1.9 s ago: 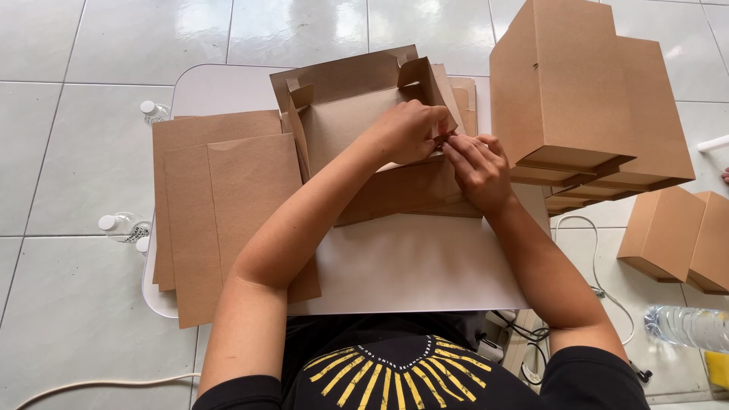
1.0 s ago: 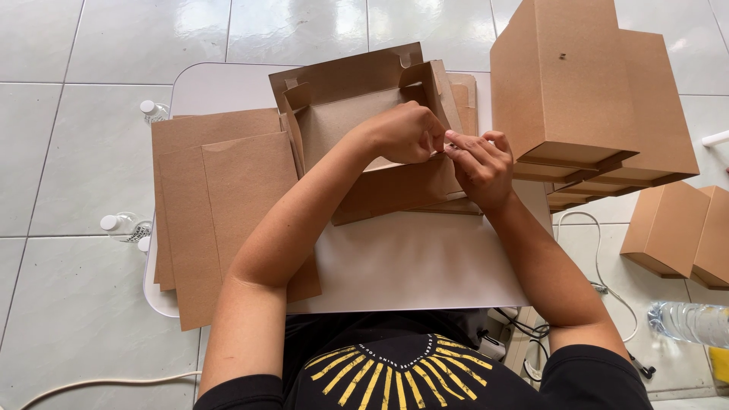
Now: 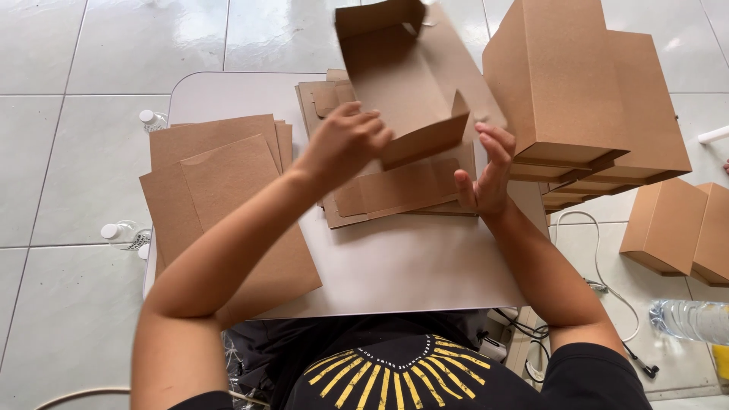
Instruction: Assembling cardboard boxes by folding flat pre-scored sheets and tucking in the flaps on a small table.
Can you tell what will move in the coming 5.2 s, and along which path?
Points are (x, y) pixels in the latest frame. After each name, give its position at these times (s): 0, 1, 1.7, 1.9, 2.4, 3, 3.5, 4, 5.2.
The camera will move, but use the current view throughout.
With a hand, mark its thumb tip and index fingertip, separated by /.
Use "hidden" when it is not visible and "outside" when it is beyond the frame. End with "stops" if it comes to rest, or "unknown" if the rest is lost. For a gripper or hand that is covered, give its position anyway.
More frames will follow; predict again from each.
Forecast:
open brown cardboard tray: (412, 80) (374, 102) (366, 104) (366, 98) (364, 94) (362, 94) (361, 94) (360, 95) (360, 89)
left hand: (372, 134)/(379, 136) (302, 123)/(304, 89) (355, 168)/(353, 155) (351, 166)/(353, 149) (355, 161)/(356, 151) stops
right hand: (458, 176)/(477, 133) (407, 176)/(408, 158) (367, 178)/(360, 170) (369, 174)/(361, 168) stops

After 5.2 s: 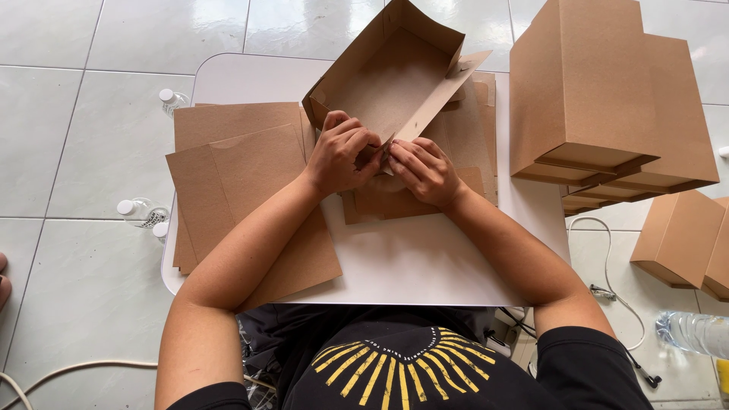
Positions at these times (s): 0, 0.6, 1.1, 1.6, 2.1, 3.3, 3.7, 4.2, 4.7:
open brown cardboard tray: (390, 82) (390, 83) (393, 82) (393, 85) (390, 84) (399, 90) (402, 93) (393, 108) (395, 111)
left hand: (380, 155)/(381, 142) (381, 153)/(383, 139) (382, 155)/(384, 140) (383, 155)/(387, 142) (378, 152)/(383, 142) (386, 164)/(387, 153) (380, 163)/(382, 155) (360, 129)/(355, 112) (447, 138)/(454, 118)
right hand: (392, 166)/(387, 157) (389, 164)/(386, 156) (390, 165)/(388, 157) (393, 156)/(389, 149) (400, 157)/(389, 149) (395, 150)/(391, 148) (388, 155)/(386, 141) (459, 147)/(459, 128) (469, 144)/(466, 141)

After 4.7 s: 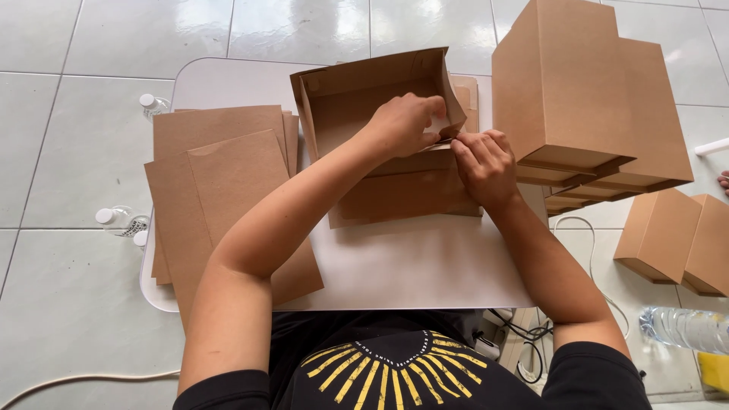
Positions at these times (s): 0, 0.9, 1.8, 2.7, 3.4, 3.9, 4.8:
left hand: (431, 138)/(438, 118) (435, 138)/(440, 128) (439, 141)/(439, 136) stops

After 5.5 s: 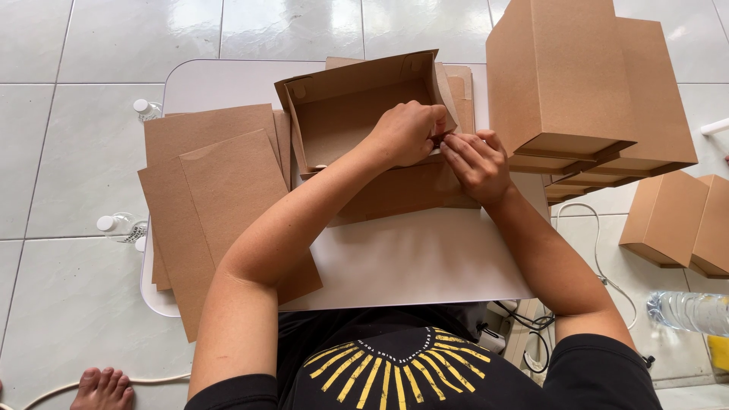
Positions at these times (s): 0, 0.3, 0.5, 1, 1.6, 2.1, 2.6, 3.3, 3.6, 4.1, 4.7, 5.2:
open brown cardboard tray: (367, 115) (363, 113) (363, 113) (363, 117) (363, 119) (396, 101) (410, 91) stops
brown cardboard box sleeve: (229, 227) (229, 227) (229, 227) (229, 227) (229, 227) (229, 227) (233, 234) (208, 158) (245, 94) (253, 124) (271, 124) (262, 135)
left hand: (428, 142)/(436, 133) (423, 138)/(432, 127) (423, 139)/(433, 132) (422, 146)/(435, 142) (422, 156)/(423, 156) (331, 130)/(320, 106) (257, 159)/(223, 154) (134, 30)/(113, 99) outside/(121, 64) (131, 31)/(169, 73) (152, 31)/(195, 58) (223, 51)/(163, 13)
right hand: (445, 150)/(439, 146) (451, 144)/(439, 138) (450, 146)/(439, 140) (454, 144)/(444, 137) (434, 151)/(432, 139) (426, 160)/(426, 150) (405, 194)/(411, 162) (404, 204)/(403, 184) (350, 212)/(346, 161) (350, 210)/(358, 174) (343, 194)/(351, 161) (344, 201)/(337, 186)

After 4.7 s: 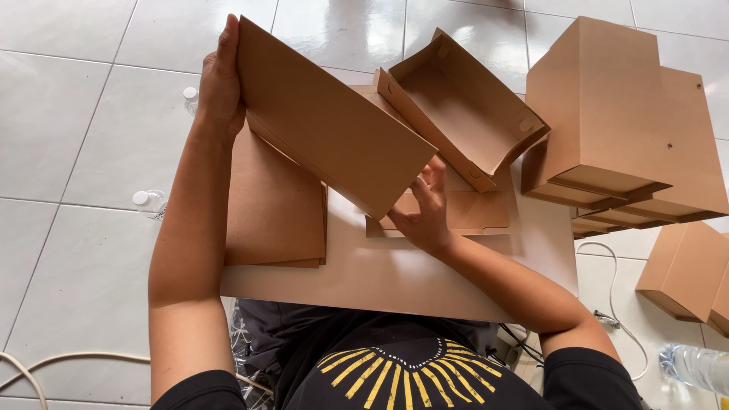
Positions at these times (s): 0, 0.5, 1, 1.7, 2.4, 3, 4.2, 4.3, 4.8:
brown cardboard box sleeve: (330, 120) (320, 129) (310, 143) (310, 179) (309, 177) (313, 176) (283, 176) (286, 179) (292, 184)
left hand: (227, 24)/(257, 53) (289, 48)/(238, 8) (278, 87)/(259, 51) (345, 152)/(314, 114) (362, 209)/(348, 151) (311, 98)/(291, 92) (227, 101)/(212, 77) (272, 128)/(244, 100) (296, 151)/(273, 118)
right hand: (377, 196)/(391, 165) (375, 204)/(373, 188) (367, 204)/(385, 184) (391, 216)/(353, 183) (366, 232)/(363, 174) (373, 225)/(361, 171) (350, 230)/(332, 198) stops

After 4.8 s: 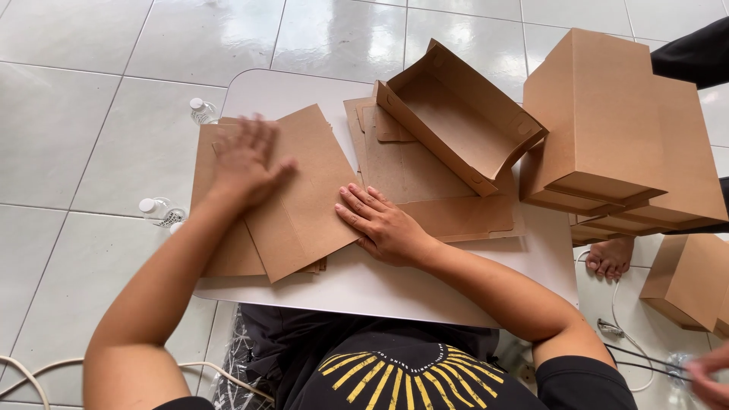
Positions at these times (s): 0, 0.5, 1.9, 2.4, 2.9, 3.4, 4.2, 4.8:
open brown cardboard tray: (459, 116) (459, 116) (459, 116) (459, 116) (459, 116) (459, 116) (444, 94) (435, 124)
brown cardboard box sleeve: (293, 190) (305, 189) (311, 182) (323, 178) (379, 111) (351, 121) (248, 80) (260, 85)
left hand: (297, 159)/(275, 126) (268, 92)/(261, 108) (351, 196)/(351, 156) (289, 110)/(268, 78) (284, 115)/(280, 110) (246, 101)/(297, 89) (204, 96)/(238, 70) (211, 99)/(249, 68)
right hand: (355, 238)/(335, 207) (368, 222)/(356, 194) (394, 204)/(365, 179) (391, 199)/(373, 164) (443, 169)/(446, 134) (437, 171)/(429, 151) (498, 153)/(477, 150) (489, 157)/(468, 134)

